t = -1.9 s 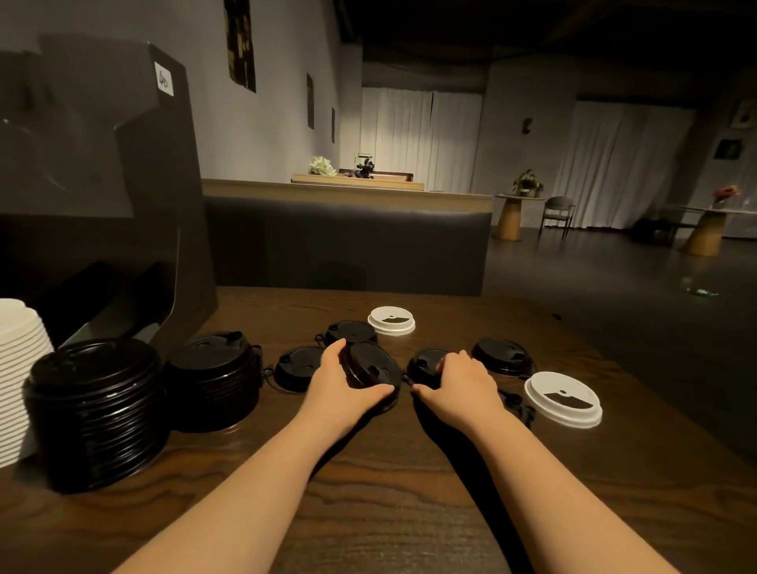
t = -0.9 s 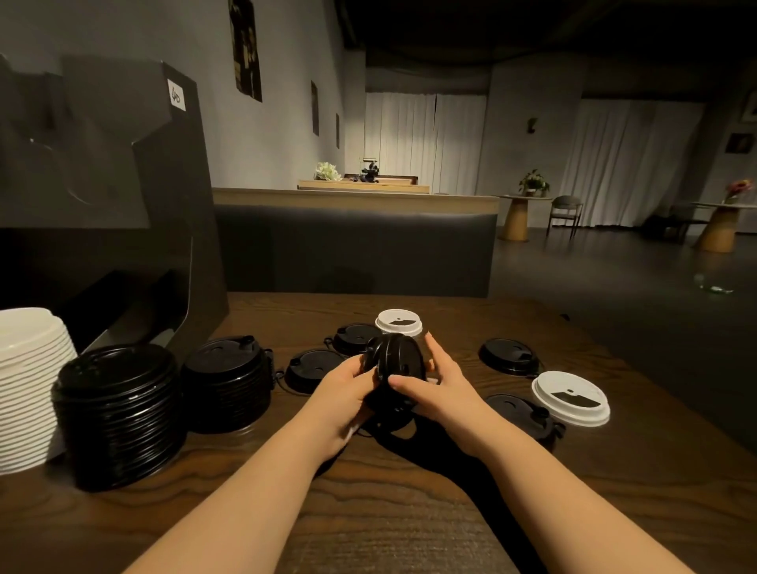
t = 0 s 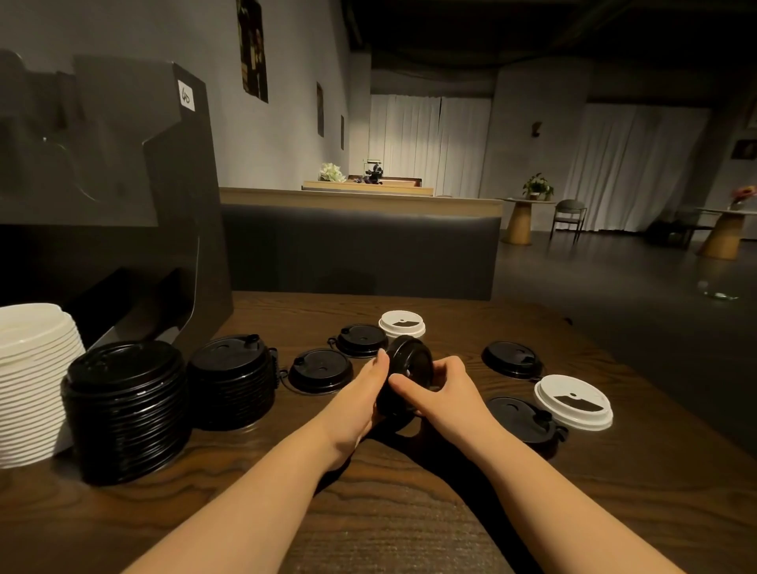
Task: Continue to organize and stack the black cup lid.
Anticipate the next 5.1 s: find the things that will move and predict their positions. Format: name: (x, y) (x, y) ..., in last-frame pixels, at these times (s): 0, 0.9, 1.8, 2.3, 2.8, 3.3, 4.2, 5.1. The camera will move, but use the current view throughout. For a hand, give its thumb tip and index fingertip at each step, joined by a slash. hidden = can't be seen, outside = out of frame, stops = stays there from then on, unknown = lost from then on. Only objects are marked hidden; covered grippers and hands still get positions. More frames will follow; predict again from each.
black cup lid: (409, 366) (366, 357) (375, 353) hidden hidden hidden hidden hidden
black cup lid: (522, 421) (414, 391) (399, 365) (396, 369) (384, 380) (350, 334) (270, 341) (286, 355)
stack of black lids with stoppers: (232, 381) (232, 381) (232, 381) (232, 381) (232, 381) (220, 375) (302, 389) (308, 384)
left hand: (391, 351)/(408, 360) (351, 333)/(366, 353) (362, 345)/(385, 338) (392, 355)/(394, 346) (379, 364)/(380, 357) (271, 373)/(250, 326) (309, 345)/(265, 318) (309, 355)/(274, 339)
right hand: (387, 375)/(420, 367) (393, 384)/(397, 353) (378, 400)/(407, 324) (375, 403)/(406, 337) (399, 373)/(402, 346) (360, 349)/(362, 336) (346, 365)/(328, 357) (356, 407)/(342, 333)

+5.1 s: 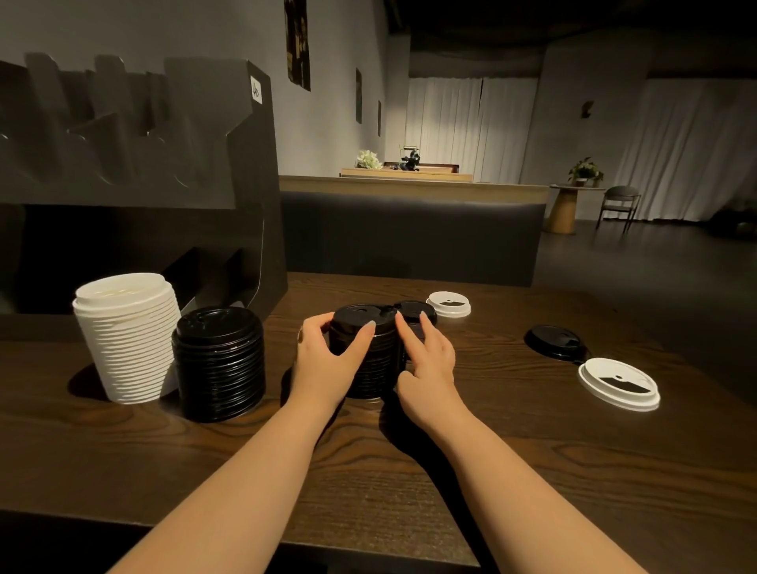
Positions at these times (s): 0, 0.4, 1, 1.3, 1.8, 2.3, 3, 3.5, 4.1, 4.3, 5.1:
black cup lid: (370, 341) (370, 341) (370, 341) (370, 341) (370, 341) (405, 336) (425, 340) (431, 335) (450, 329) (451, 328) hidden
black cup lid: (415, 312) (415, 312) (415, 312) (415, 312) (415, 312) (415, 312) (472, 353) (487, 329) (472, 327) (472, 326) (456, 337)
stack of black lids with stoppers: (364, 352) (366, 352) (335, 336) (279, 337) (297, 337) stops
left hand: (368, 325)/(335, 311) (371, 328)/(352, 310) (371, 347)/(383, 318) (338, 360)/(322, 307) (425, 348)/(377, 319) (378, 329)/(387, 318) (441, 362)/(415, 307) (431, 341)/(401, 310) (438, 326)/(454, 322) (439, 324)/(457, 324) (441, 328)/(454, 331)
right hand: (408, 374)/(396, 308) (401, 380)/(388, 309) (385, 392)/(373, 332) (394, 383)/(391, 338) (426, 360)/(443, 319) (416, 323)/(424, 300) (450, 366)/(470, 358) (456, 342)/(489, 303) (444, 346)/(475, 303) (445, 346)/(479, 298) (468, 330)/(498, 307)

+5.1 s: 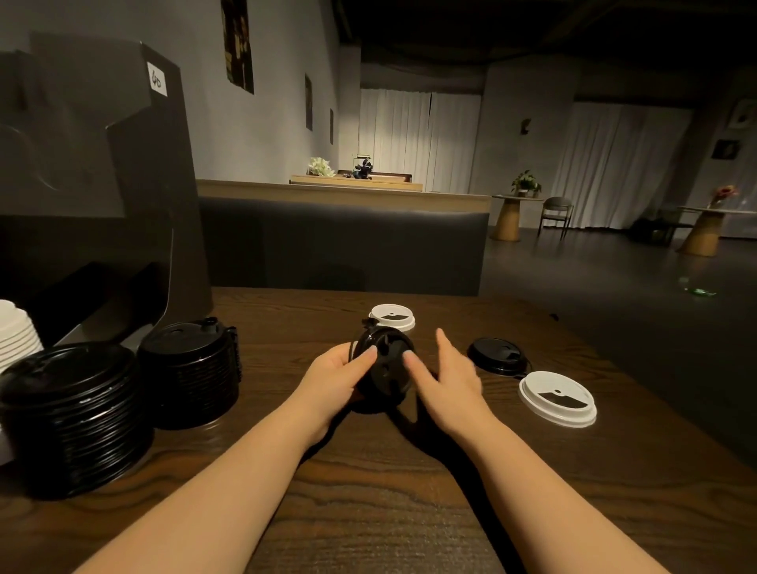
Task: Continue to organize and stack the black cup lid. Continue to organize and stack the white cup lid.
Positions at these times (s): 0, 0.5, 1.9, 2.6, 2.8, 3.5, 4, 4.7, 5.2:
black cup lid: (382, 366) (359, 356) (362, 349) hidden hidden hidden hidden hidden hidden
black cup lid: (497, 356) (452, 357) (385, 354) (381, 374) (385, 377) (255, 300) (175, 306) (187, 318) hidden
left hand: (373, 350)/(389, 352) (346, 342)/(351, 338) (358, 335)/(379, 328) (374, 359)/(369, 348) (380, 362)/(365, 351) (287, 334)/(227, 251) (210, 320)/(178, 326) (216, 333)/(169, 289) (367, 356)/(341, 336)
right hand: (404, 351)/(437, 323) (434, 372)/(451, 343) (372, 392)/(397, 313) (399, 369)/(406, 348) (400, 374)/(410, 353) (281, 315)/(284, 317) (246, 338)/(225, 305) (237, 355)/(213, 304) (374, 355)/(406, 328)

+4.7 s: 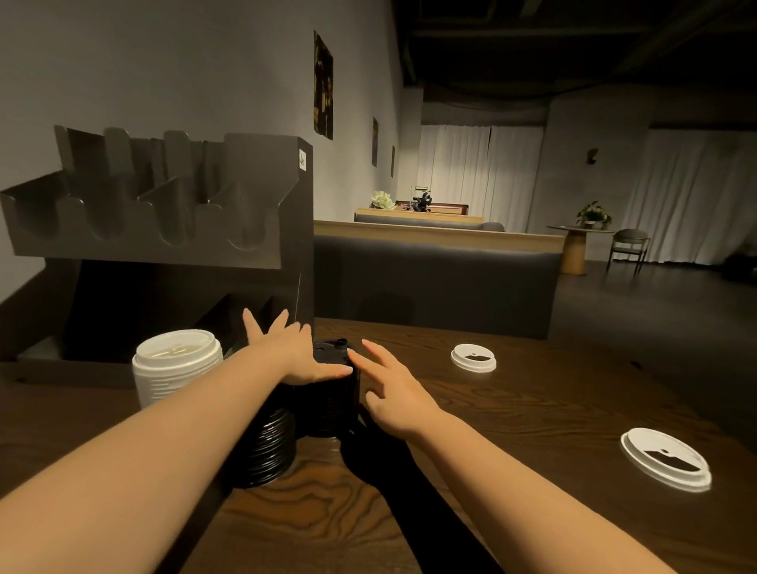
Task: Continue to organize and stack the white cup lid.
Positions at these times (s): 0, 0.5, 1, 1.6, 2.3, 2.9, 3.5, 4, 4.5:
white cup lid: (473, 357) (473, 357) (473, 357) (473, 357) (469, 413) (479, 399) (479, 418) (471, 410) (487, 410)
white cup lid: (666, 458) (666, 458) (666, 458) (539, 405) (530, 421) (522, 393) (515, 403) (512, 407) (506, 412)
left hand: (349, 367)/(305, 326) (472, 398)/(441, 376) (493, 407)/(464, 375) (488, 381)/(476, 355) (498, 435)/(478, 431) (504, 390)/(493, 388) (482, 382)/(499, 390) (467, 394)/(484, 388) (474, 370)/(509, 383)
right hand: (365, 387)/(346, 342) (477, 397)/(502, 373) (526, 422)/(537, 396) (516, 411)/(538, 405) (514, 445)/(541, 377) (500, 419)/(526, 365) (496, 429)/(522, 364) (490, 427)/(518, 372) (484, 445)/(503, 375)

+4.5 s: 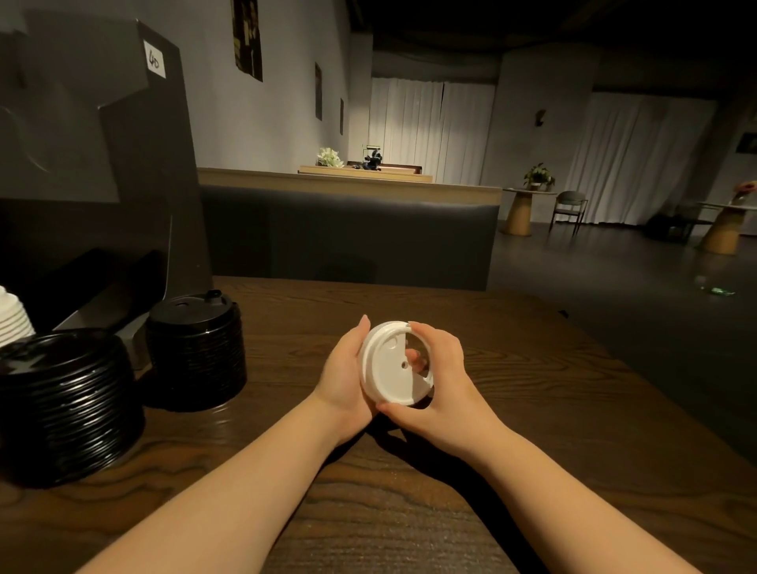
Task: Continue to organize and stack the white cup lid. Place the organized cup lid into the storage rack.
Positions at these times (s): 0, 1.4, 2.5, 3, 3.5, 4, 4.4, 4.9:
stack of glossy black lids: (69, 406) (69, 406) (69, 406) (69, 406) (69, 406) (113, 397) (152, 394) (172, 389)
white cup lid: (386, 363) (146, 314) outside outside hidden hidden hidden hidden
white cup lid: (399, 363) (90, 311) outside outside stops
left hand: (369, 319)/(408, 331) (94, 294)/(112, 286) outside outside outside (74, 340)/(76, 336) (139, 349)/(138, 348) (145, 346)/(150, 345)
right hand: (375, 402)/(401, 322) (150, 335)/(165, 309) (33, 301)/outside outside outside/(30, 223) (141, 361)/(150, 382) (172, 362)/(166, 384) (172, 351)/(187, 363)

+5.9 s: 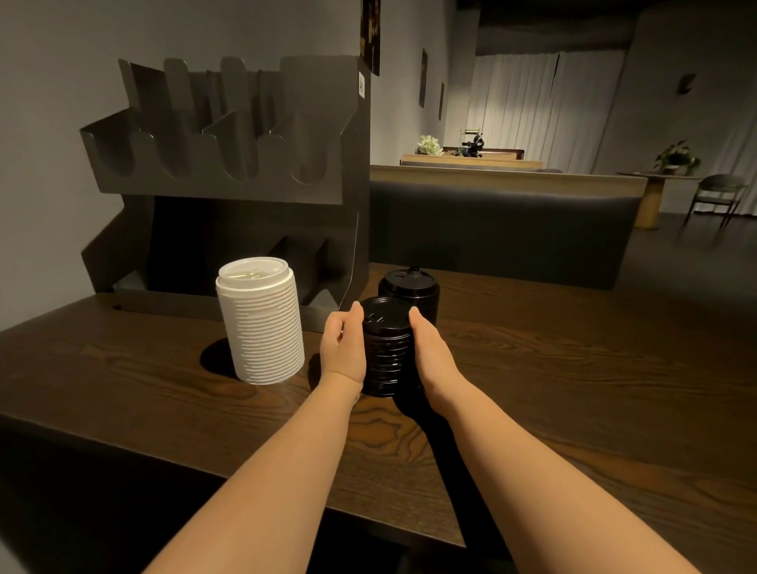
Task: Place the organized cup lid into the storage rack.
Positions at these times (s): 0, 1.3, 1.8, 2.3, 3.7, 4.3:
stack of glossy black lids: (387, 346) (383, 331) (387, 332) (382, 329) (381, 309) (372, 67)
left hand: (353, 303)/(364, 312) (368, 289)/(367, 299) (364, 304)/(372, 292) (368, 298)/(366, 294) (371, 250)/(370, 311) (367, 28)/(317, 123)
right hand: (406, 304)/(388, 311) (393, 299)/(377, 308) (398, 309)/(380, 306) (398, 303)/(381, 300) (369, 274)/(379, 310) (368, 37)/(357, 79)

